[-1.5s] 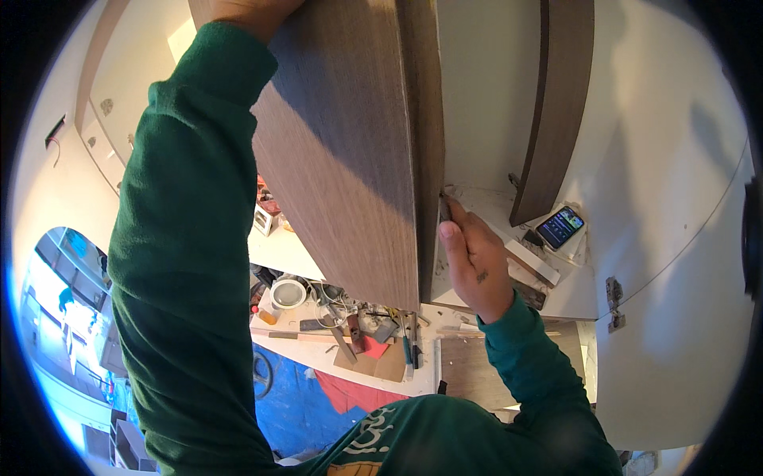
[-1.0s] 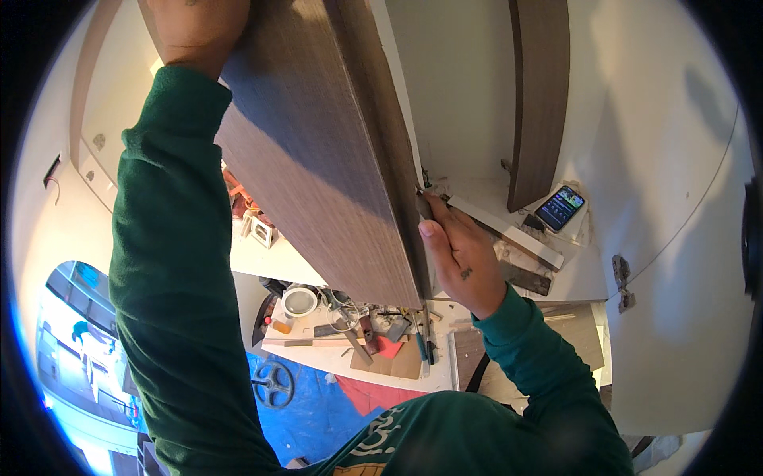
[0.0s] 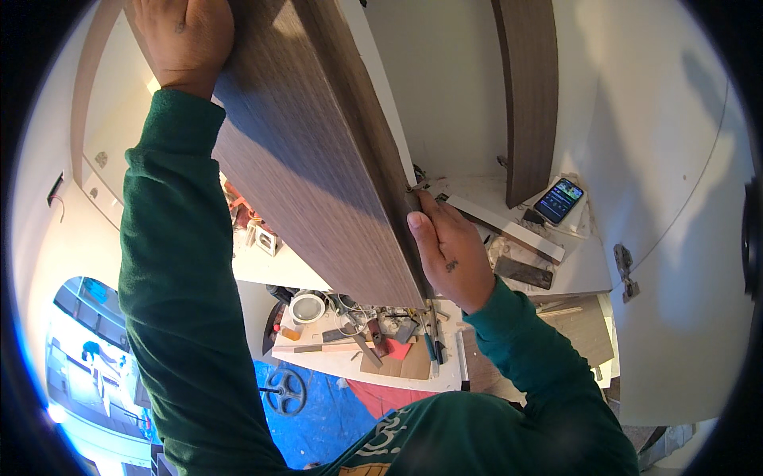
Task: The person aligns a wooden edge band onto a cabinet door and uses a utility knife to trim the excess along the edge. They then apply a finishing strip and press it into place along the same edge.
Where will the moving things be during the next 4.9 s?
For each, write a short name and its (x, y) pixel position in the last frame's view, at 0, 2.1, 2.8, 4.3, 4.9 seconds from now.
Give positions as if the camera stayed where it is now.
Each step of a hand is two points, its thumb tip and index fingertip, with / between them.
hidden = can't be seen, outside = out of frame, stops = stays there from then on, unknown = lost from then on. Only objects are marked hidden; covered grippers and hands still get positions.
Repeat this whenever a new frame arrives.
metal chisel with wooden handle: (412, 202) (441, 264) (447, 282) (447, 301) (447, 295)
thin curled edge band strip: hidden hidden (428, 171) (429, 159) (433, 147)
right hand: (416, 219)/(421, 197) (417, 190)/(420, 189) (414, 198)/(417, 198) (411, 187)/(421, 199) (410, 169)/(423, 192)

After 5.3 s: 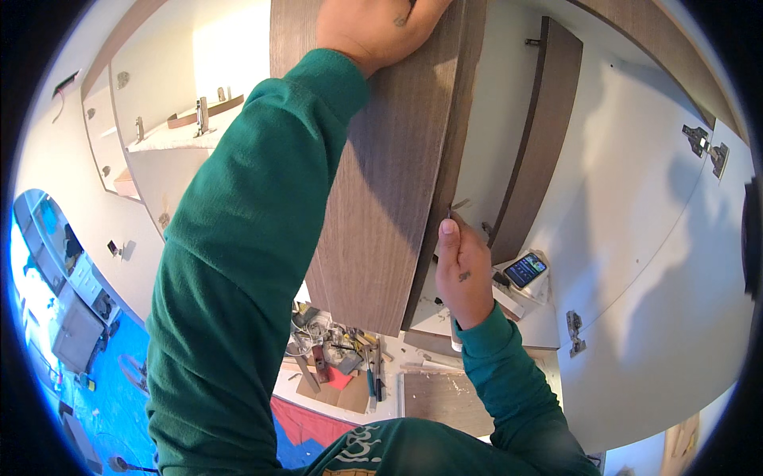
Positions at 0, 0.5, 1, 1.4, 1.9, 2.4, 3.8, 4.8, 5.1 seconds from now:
metal chisel with wooden handle: (454, 327) (450, 213) (447, 203) (449, 202) (451, 198) (451, 197) (455, 188) (454, 174) (458, 167)
thin curled edge band strip: (460, 205) (470, 197) (476, 194) (477, 198) (478, 190) (486, 194) (494, 177) (508, 168) (513, 175)
right hand: (448, 220)/(442, 233) (448, 220)/(443, 216) (446, 209)/(442, 212) (447, 207)/(442, 219) (448, 204)/(444, 213) (450, 201)/(446, 214) (454, 191)/(448, 202) (453, 179)/(449, 197) (457, 171)/(450, 188)

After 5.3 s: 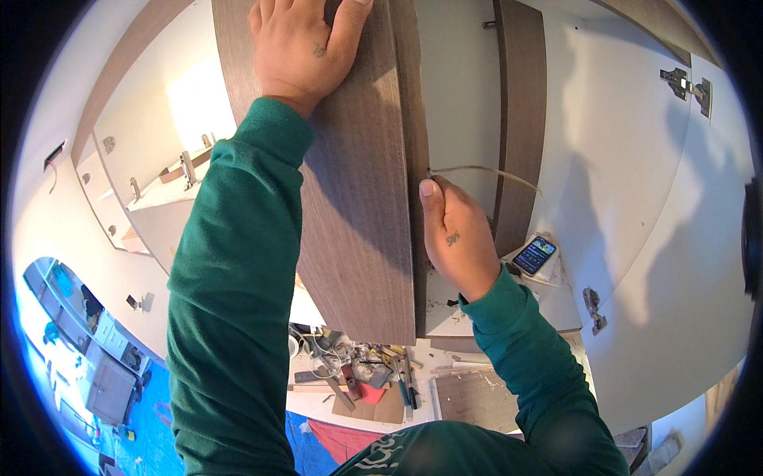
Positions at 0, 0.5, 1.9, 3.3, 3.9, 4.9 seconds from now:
metal chisel with wooden handle: (430, 176) (430, 163) (489, 330) (542, 389) (548, 354) (547, 362)
left hand: outside outside (372, 4)/outside (453, 336)/(441, 314) (629, 459)/(641, 433) (637, 421)/(654, 404)
right hand: (428, 181)/(431, 200) (427, 169)/(430, 190) (468, 248)/(455, 267) (562, 340)/(531, 347) (570, 316)/(534, 325) (568, 315)/(534, 323)

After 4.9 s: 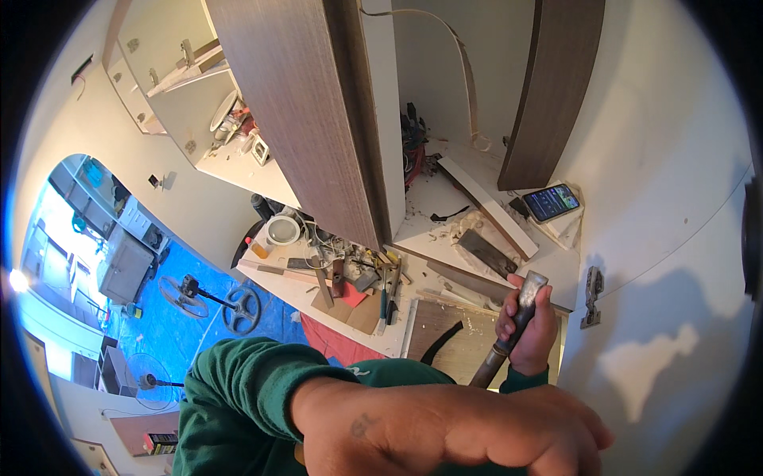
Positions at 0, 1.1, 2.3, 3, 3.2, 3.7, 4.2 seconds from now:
left hand: outside (409, 208)/(421, 202) (374, 205)/(379, 199) (365, 362)/(370, 362) (373, 332)/(388, 323) (405, 272)/(390, 235) (418, 312)/(400, 300)

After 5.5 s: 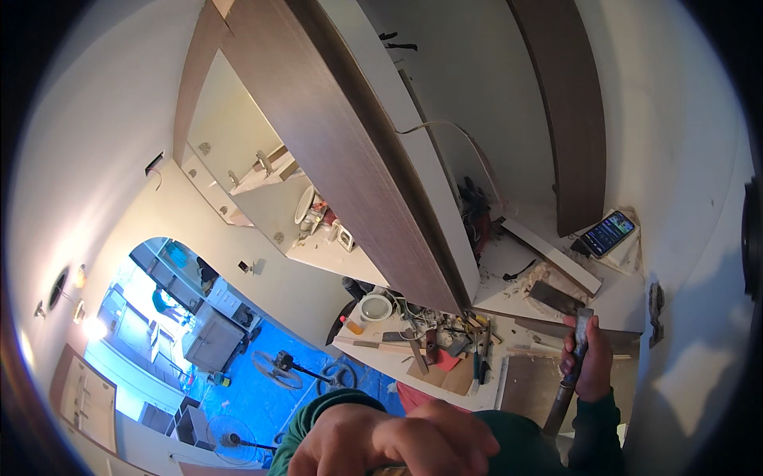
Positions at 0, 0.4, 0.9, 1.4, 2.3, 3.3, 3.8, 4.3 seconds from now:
metal chisel with wooden handle: (571, 375) (569, 373) (570, 372) (572, 368) (462, 213) (413, 148) (408, 143) (410, 141)
left hand: outside outside (391, 271)/(391, 251) (402, 209)/(392, 187) (294, 46)/(266, 28) stops
right hand: (600, 316)/(568, 323) (598, 316)/(567, 323) (600, 316)/(571, 330) (598, 332)/(569, 337) (442, 199)/(449, 175) (405, 157)/(430, 176) (400, 151)/(425, 176) (403, 152)/(428, 165)

